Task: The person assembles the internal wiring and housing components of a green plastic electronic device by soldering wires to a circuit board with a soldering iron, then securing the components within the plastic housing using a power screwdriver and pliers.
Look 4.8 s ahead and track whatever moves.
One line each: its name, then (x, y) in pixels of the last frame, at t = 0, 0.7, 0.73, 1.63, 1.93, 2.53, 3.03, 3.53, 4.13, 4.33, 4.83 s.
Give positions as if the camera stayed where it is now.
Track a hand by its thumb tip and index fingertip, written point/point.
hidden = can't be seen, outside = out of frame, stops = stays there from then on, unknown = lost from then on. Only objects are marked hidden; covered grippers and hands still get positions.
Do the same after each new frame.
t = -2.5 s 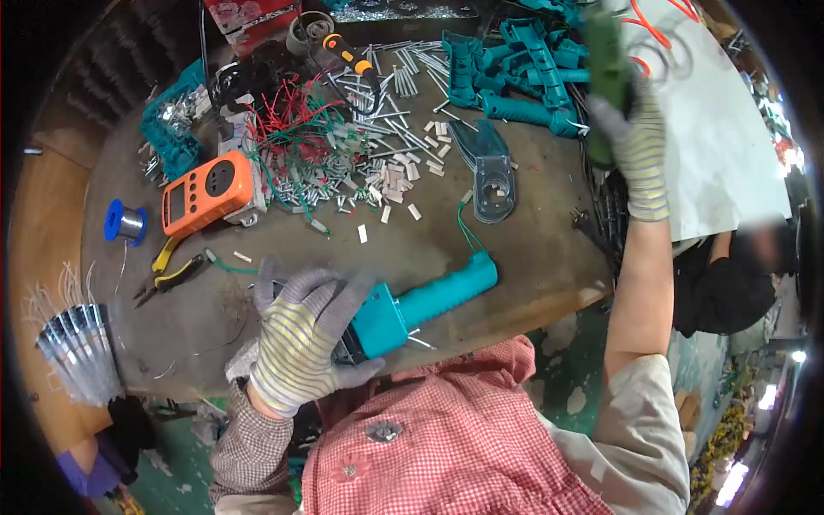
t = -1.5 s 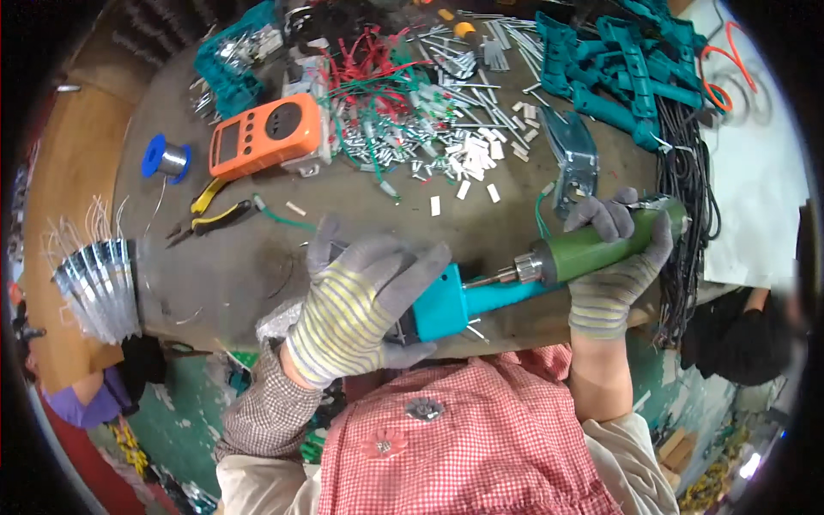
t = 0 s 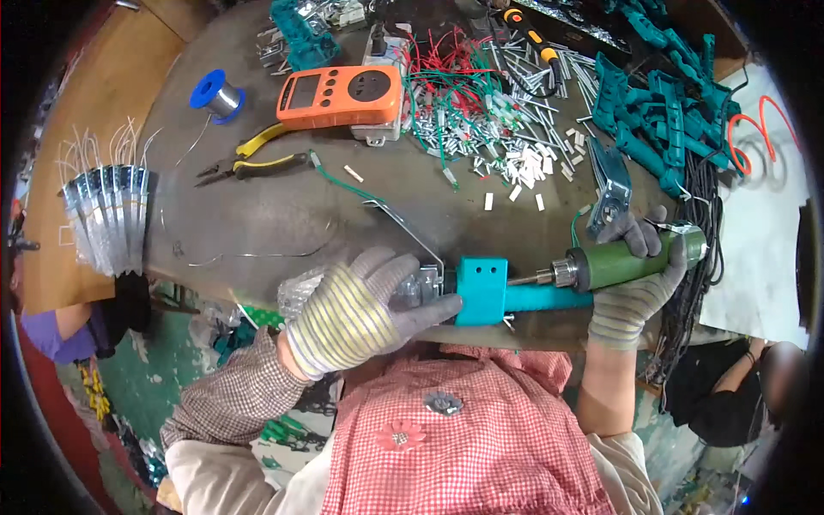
green power screwdriver: (618, 263) (617, 256) (617, 256) (629, 309) (619, 309) (615, 310) (666, 248) (643, 193) stops
heating device with teal handle and bubble-wrapped plate: (444, 291) (443, 289) (443, 290) (435, 286) (436, 286) (439, 288) (436, 288) (430, 280) (442, 291) stops
indicator light with green wires: (575, 227) (575, 227) (575, 227) (575, 227) (575, 227) (575, 227) (575, 227) (574, 230) (566, 262) (533, 338) (494, 349)
left hand: (405, 324)/(450, 304) (414, 323)/(454, 302) (413, 322)/(453, 302) (419, 332)/(421, 254) (420, 328)/(419, 254) (442, 326)/(429, 253) (420, 329)/(412, 263) (393, 311)/(408, 280) (466, 116)/(468, 117) (474, 108)/(477, 109) (534, 147)/(537, 130)
right hand: (684, 242)/(663, 219) (682, 237)/(669, 214) (681, 236)/(669, 213) (709, 316)/(683, 276) (698, 310)/(671, 276) (675, 306)/(663, 278) (680, 234)/(679, 201) (594, 205)/(589, 191) (544, 273)/(555, 247) (505, 336)/(509, 317) (479, 339)/(473, 326)

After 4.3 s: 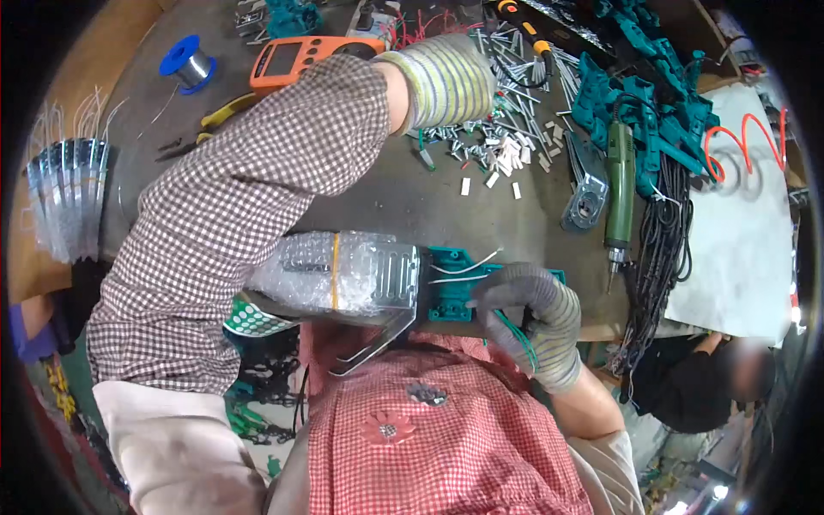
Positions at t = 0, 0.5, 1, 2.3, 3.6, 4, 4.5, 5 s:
heating device with teal handle and bubble-wrapped plate: (418, 279) (418, 283) (423, 288) (422, 296) (426, 290) (424, 291) (437, 300) (438, 299)
indicator light with green wires: (512, 330) (471, 341) (463, 354) (441, 358) (428, 333) (440, 355) stops
indicator light with red wires: hidden hidden hidden (502, 205) (499, 317) (492, 326) (500, 312) (496, 302)
left hand: (458, 93)/(460, 94) (529, 135)/(533, 119) (486, 188)/(488, 174) (480, 200)/(472, 189) (401, 357)/(396, 344) (338, 337)/(364, 274) (375, 302)/(401, 261) (367, 309)/(400, 259)
right hand: (482, 328)/(488, 308) (454, 330)/(449, 317) (460, 336)/(453, 324) (500, 278)/(499, 254) (467, 325)/(466, 315) (468, 341)/(478, 297) (460, 325)/(454, 253) (463, 319)/(455, 254)

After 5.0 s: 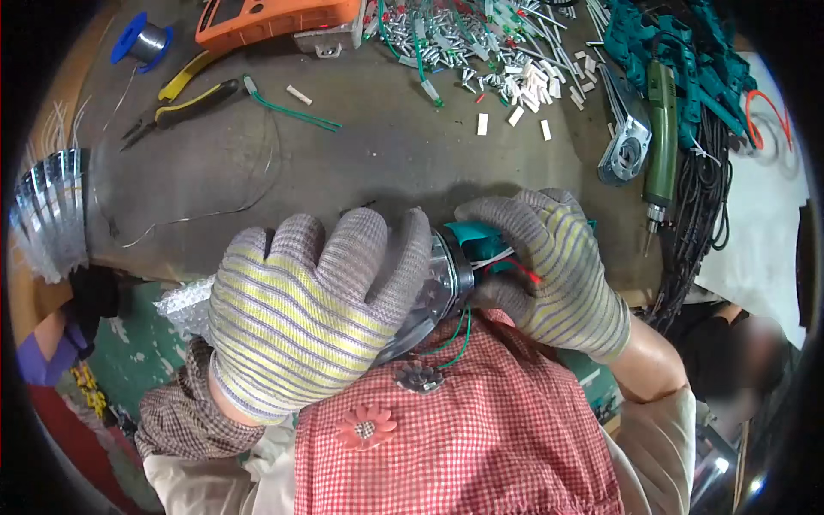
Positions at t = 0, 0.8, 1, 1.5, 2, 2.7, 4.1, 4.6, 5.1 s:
heating device with teal handle and bubble-wrapped plate: (448, 268) (449, 267) (441, 262) (397, 240) (409, 233) stops
indicator light with green wires: (460, 336) (510, 278) (512, 262) (479, 258) (443, 254) (429, 276) (443, 329) (437, 325) (416, 337)
indicator light with red wires: (521, 269) (517, 261) (511, 249) (476, 224) (482, 221) (478, 241) (503, 211) (509, 210) (515, 210)
left hand: (360, 286)/(396, 223) (361, 294)/(400, 225) (361, 284)/(392, 212) (363, 277)/(357, 196) (426, 268)/(424, 232) (432, 281)/(424, 250) (469, 261)/(471, 238) (467, 261)/(463, 237) (480, 285)/(470, 257)
right hand: (481, 287)/(469, 210) (473, 288)/(471, 212) (469, 279)/(469, 211) (504, 264)/(534, 202) (478, 239)/(500, 225) (451, 295)/(468, 278) (459, 279)/(480, 243) (475, 286)/(498, 248) (522, 274)/(524, 268)

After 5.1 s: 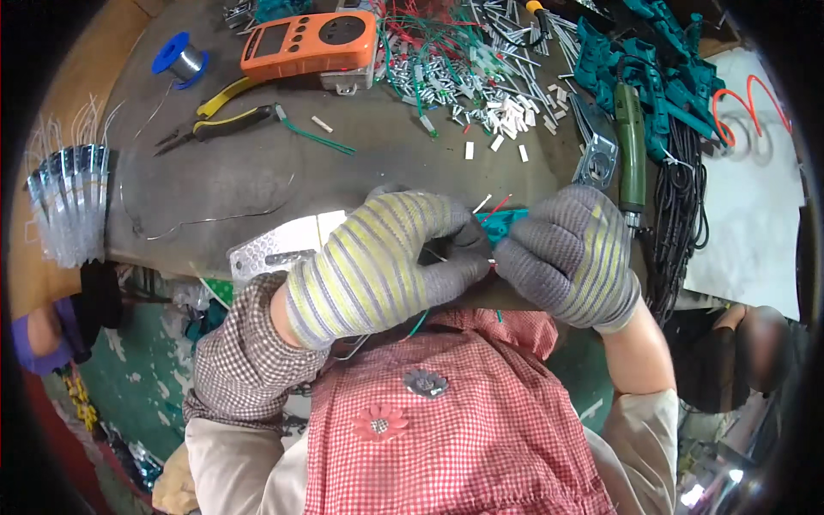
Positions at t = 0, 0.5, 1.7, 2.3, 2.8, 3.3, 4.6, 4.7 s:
indicator light with green wires: (420, 322) (413, 336) (402, 344) (429, 325) (418, 326) (414, 331) (375, 323) (375, 323)
indicator light with red wires: (498, 209) (495, 210) (495, 216) (499, 216) (493, 215) (489, 214) (454, 249) (454, 249)
small white insulating sleeve: (523, 152) (523, 152) (523, 152) (524, 154) (520, 234) hidden (411, 289) (411, 289)
black power cord: hidden hidden hidden hidden hidden hidden (711, 332) (728, 332)
left hand: (473, 272)/(464, 250) (465, 267)/(466, 249) (461, 272)/(465, 253) (466, 257)/(466, 248) (460, 253)/(457, 245) (461, 265)/(455, 248) (399, 288)/(426, 275) (397, 287)/(432, 264)
right hand: (509, 265)/(509, 255) (499, 271)/(515, 255) (497, 274)/(504, 253) (531, 159)/(535, 149) (524, 238)/(532, 224) (500, 253)/(496, 234) (728, 334)/(726, 323) (756, 326)/(750, 300)

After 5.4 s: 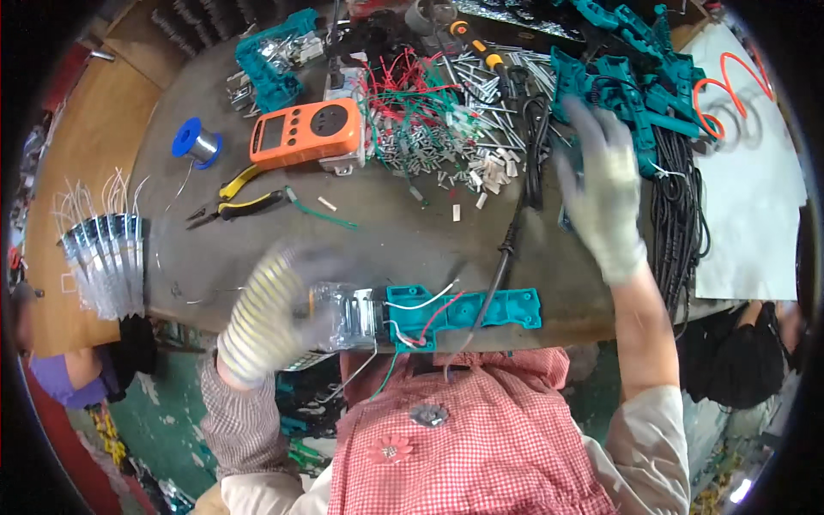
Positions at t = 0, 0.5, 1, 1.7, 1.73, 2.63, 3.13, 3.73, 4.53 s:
indicator light with green wires: (390, 368) (390, 368) (390, 368) (390, 368) (390, 368) (390, 368) (406, 362) hidden hidden
black power cord: (529, 180) (532, 187) (550, 197) (546, 196) (545, 197) (548, 196) (544, 197) stops
left hand: (334, 311)/(342, 264) (328, 198)/(328, 199) (359, 265)/(365, 251) (426, 309)/(420, 291) (430, 315)/(427, 297) (342, 352)/(358, 348) (389, 384)/(383, 372) (391, 375)/(382, 367) (368, 325)/(357, 316)
right hand: (563, 162)/(568, 118) (481, 367)/(464, 351) (480, 300)/(489, 281) (467, 299)/(477, 281) (465, 304)/(473, 284) (470, 353)/(469, 336) (446, 329)/(433, 313) (431, 329)/(426, 318) (436, 340)/(438, 317)

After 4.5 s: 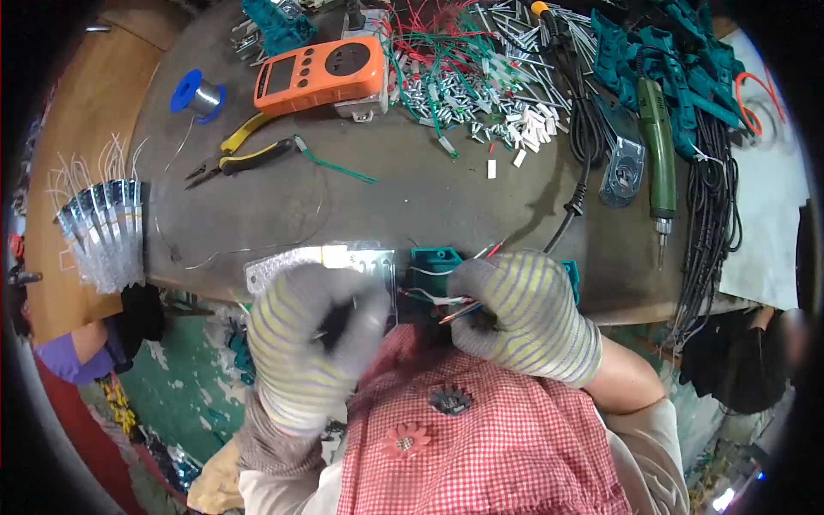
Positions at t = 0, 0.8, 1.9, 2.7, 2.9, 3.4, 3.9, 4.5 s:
black power cord: (586, 154) (581, 148) (580, 148) (581, 147) (579, 145) (576, 142) (571, 141) (567, 139)
left hand: (385, 300)/(372, 289) (423, 283)/(415, 261) (460, 279)/(465, 263) (460, 297)/(460, 273) (461, 292)/(460, 271) (457, 286)/(454, 267) (457, 284)/(458, 267) (465, 279)/(450, 260)
right hand: (460, 315)/(465, 290) (468, 303)/(476, 282) (465, 306)/(484, 278) (518, 303)/(533, 276) (519, 319)/(526, 282) (492, 290)/(502, 276) (501, 283)/(515, 269) (493, 277)/(509, 260)

